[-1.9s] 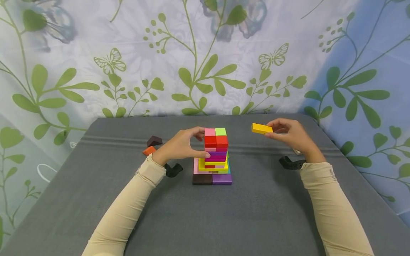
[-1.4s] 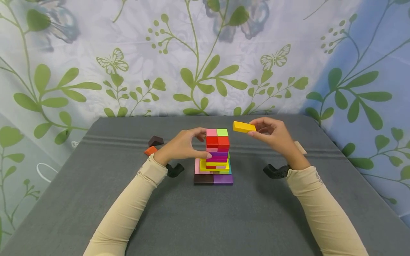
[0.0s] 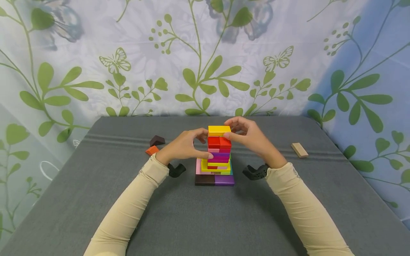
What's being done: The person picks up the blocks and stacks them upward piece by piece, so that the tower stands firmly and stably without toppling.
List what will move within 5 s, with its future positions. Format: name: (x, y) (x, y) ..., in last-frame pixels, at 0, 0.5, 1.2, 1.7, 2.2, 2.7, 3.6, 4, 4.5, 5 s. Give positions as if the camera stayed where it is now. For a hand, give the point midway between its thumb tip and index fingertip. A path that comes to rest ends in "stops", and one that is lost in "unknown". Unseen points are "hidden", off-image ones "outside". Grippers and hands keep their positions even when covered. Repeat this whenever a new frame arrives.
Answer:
plain wooden rectangular block: (300, 150) (300, 150) (300, 150) (300, 150) (296, 147) (282, 137) (251, 139) (229, 141) (222, 140) (220, 138)
left hand: (215, 147) (215, 146) (215, 147) (215, 147) (215, 147) (215, 146) (214, 146) (215, 145) (215, 141) (215, 135)
right hand: (229, 131) (264, 129) (310, 142) (309, 152) (304, 149) (292, 140) (264, 143) (243, 143) (234, 141) (233, 133)

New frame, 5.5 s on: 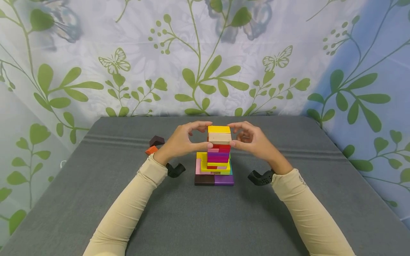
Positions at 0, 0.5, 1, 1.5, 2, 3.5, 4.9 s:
orange triangular block: (152, 150) (152, 150) (154, 152) (174, 134) (204, 118) (221, 125) (221, 125)
left hand: (214, 135) (178, 136) (155, 151) (175, 134) (206, 118) (203, 122) (161, 138)

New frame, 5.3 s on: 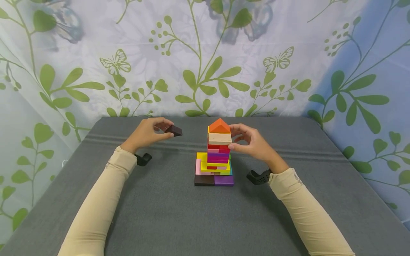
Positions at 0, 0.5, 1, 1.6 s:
dark brown triangular block: (173, 131) (197, 125) (217, 133) (220, 134)
left hand: (175, 131) (199, 125) (219, 134) (221, 133)

